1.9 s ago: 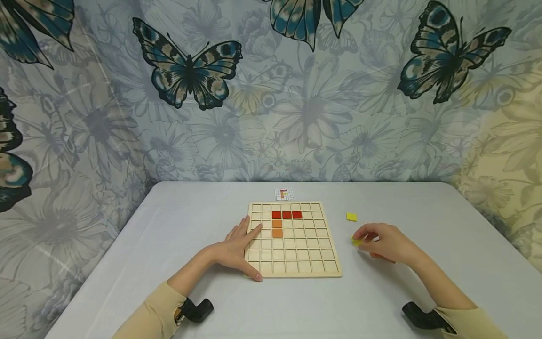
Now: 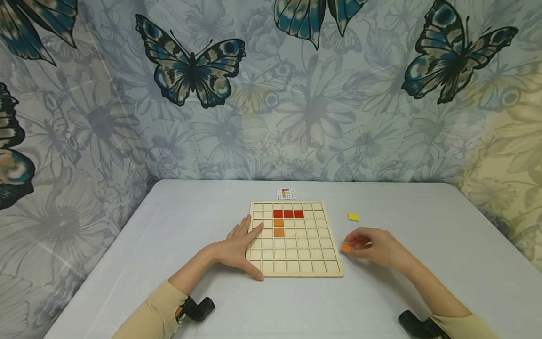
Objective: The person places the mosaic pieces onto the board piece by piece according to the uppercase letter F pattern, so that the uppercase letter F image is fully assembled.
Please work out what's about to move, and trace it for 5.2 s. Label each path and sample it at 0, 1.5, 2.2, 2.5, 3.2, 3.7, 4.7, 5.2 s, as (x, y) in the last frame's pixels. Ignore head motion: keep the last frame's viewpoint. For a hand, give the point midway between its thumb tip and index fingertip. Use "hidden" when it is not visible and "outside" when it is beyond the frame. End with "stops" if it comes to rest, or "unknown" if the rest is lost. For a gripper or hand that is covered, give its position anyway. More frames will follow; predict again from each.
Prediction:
orange square tile: (346, 248) (303, 249) (288, 248) (282, 245) stops
right hand: (356, 249) (311, 251) (296, 251) (291, 248) (288, 245) (287, 244) (324, 244) (341, 248)

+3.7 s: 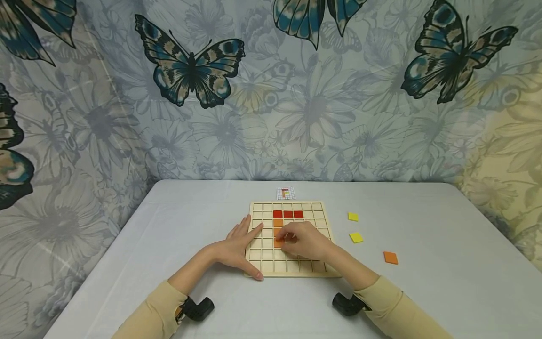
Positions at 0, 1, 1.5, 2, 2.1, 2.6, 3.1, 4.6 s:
orange square tile: (390, 257) (390, 257) (390, 257) (390, 257) (390, 257) (390, 257) (375, 254) (350, 254)
right hand: (287, 245) (323, 244) (341, 249) (364, 252) (370, 253) (392, 259) (383, 256) (358, 255)

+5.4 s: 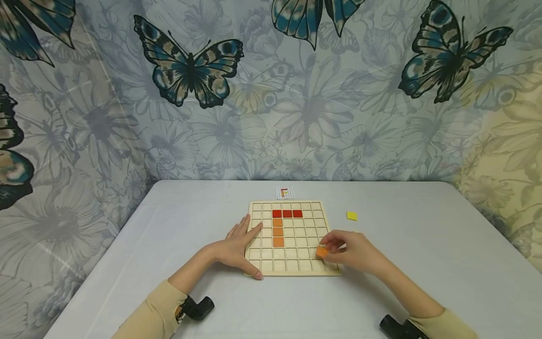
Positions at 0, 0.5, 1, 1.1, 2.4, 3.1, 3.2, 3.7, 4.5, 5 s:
orange square tile: (322, 252) (303, 252) (289, 252) (287, 253) (279, 253) stops
right hand: (331, 254) (313, 254) (297, 256) (295, 255) (288, 256) (322, 235) (331, 231) (357, 235) (361, 237) (357, 234)

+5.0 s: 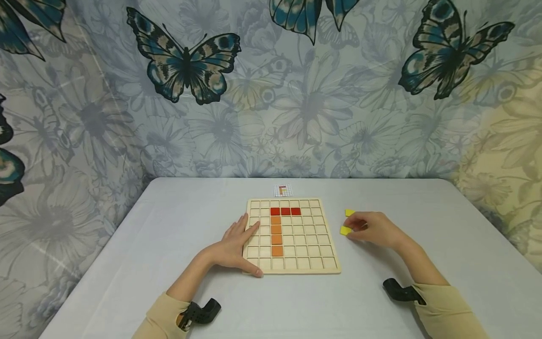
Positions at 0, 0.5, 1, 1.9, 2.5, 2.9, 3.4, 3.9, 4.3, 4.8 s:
yellow square tile: (346, 231) (341, 226) (327, 226) (297, 230) (288, 229) stops
right hand: (355, 232) (350, 227) (336, 228) (306, 232) (297, 231) (296, 231) (296, 231) (308, 224) (330, 218) (351, 215)

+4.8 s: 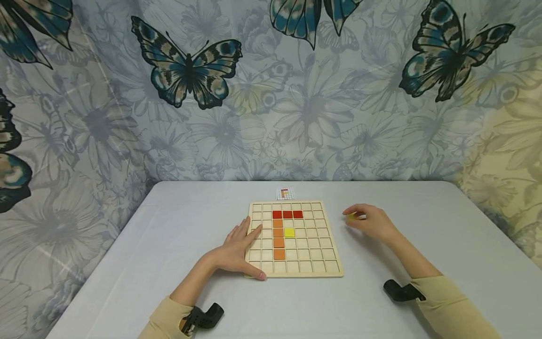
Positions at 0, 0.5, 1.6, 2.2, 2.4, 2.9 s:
yellow square tile: (352, 217) (351, 220) (343, 221) (328, 223) (322, 225) (309, 231)
right hand: (353, 218) (358, 221) (352, 221) (336, 223) (330, 226) (317, 232)

